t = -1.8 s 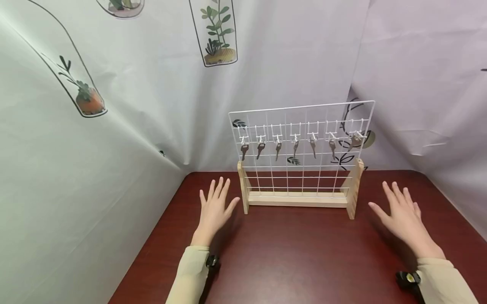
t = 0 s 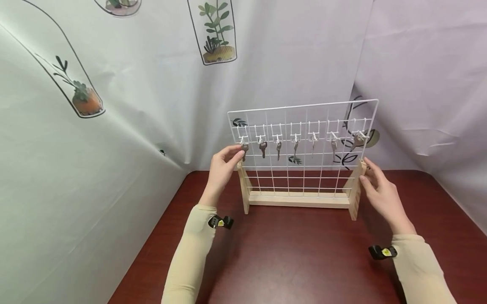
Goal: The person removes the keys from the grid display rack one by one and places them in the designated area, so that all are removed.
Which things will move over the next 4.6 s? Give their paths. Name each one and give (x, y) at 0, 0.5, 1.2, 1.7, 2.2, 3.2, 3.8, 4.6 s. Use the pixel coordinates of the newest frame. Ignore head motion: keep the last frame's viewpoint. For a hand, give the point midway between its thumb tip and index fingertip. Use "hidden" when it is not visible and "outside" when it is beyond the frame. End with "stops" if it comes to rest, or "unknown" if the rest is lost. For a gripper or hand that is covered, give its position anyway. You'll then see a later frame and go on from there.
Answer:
silver metal key: (244, 151) (245, 151) (242, 153) (240, 156) (243, 167) (252, 220) stops
left hand: (239, 150) (241, 149) (239, 146) (237, 145) (241, 158) (248, 199) (245, 219) (245, 220)

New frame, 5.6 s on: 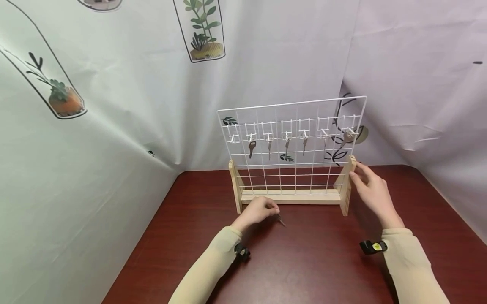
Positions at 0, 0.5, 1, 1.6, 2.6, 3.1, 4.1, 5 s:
silver metal key: (280, 220) (303, 226) (313, 228) stops
left hand: (276, 214) (303, 218) (314, 221) (315, 222) (291, 214) (270, 195) (244, 152) (251, 146)

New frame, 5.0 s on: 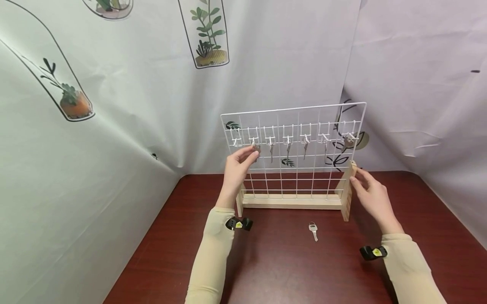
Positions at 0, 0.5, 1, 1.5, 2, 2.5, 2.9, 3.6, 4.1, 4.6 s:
silver metal key: (256, 151) (254, 151) (252, 149) (250, 156) (256, 172) (267, 187) (276, 199) (291, 214) (299, 226) (300, 228)
left hand: (254, 150) (252, 148) (249, 147) (247, 155) (254, 171) (265, 187) (276, 198) (290, 212) (297, 222) (298, 225)

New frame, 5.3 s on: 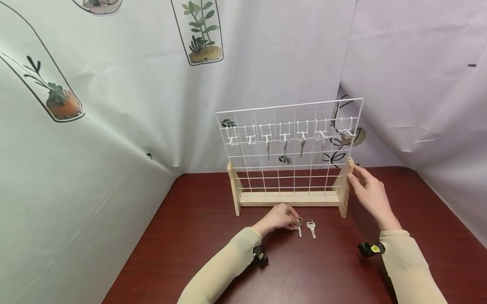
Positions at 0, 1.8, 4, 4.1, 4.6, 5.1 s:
left hand: (298, 224) (299, 225) (288, 225) (283, 223) (267, 199) (261, 174)

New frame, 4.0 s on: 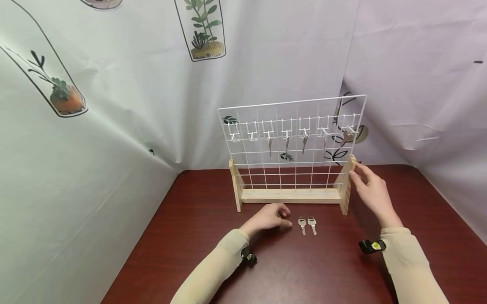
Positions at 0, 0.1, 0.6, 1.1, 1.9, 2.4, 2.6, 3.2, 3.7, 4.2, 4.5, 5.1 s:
silver metal key: (270, 146) (270, 146) (270, 146) (270, 146) (270, 146) (272, 146) (272, 146) (271, 148) (273, 150) (275, 163) (274, 172) (267, 191)
left hand: (288, 222) (284, 219) (268, 196) (262, 171) (267, 148) (269, 145) (269, 144) (268, 144) (270, 147) (271, 161) (270, 169) (264, 190)

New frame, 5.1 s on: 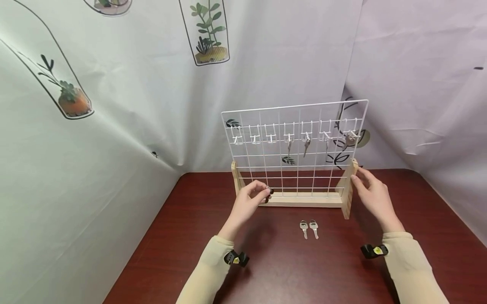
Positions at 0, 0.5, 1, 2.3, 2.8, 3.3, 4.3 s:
silver metal key: (269, 194) (270, 198) (271, 203) (290, 222) (288, 226) (292, 227) (291, 229)
left hand: (267, 192) (267, 198) (268, 201) (288, 221) stops

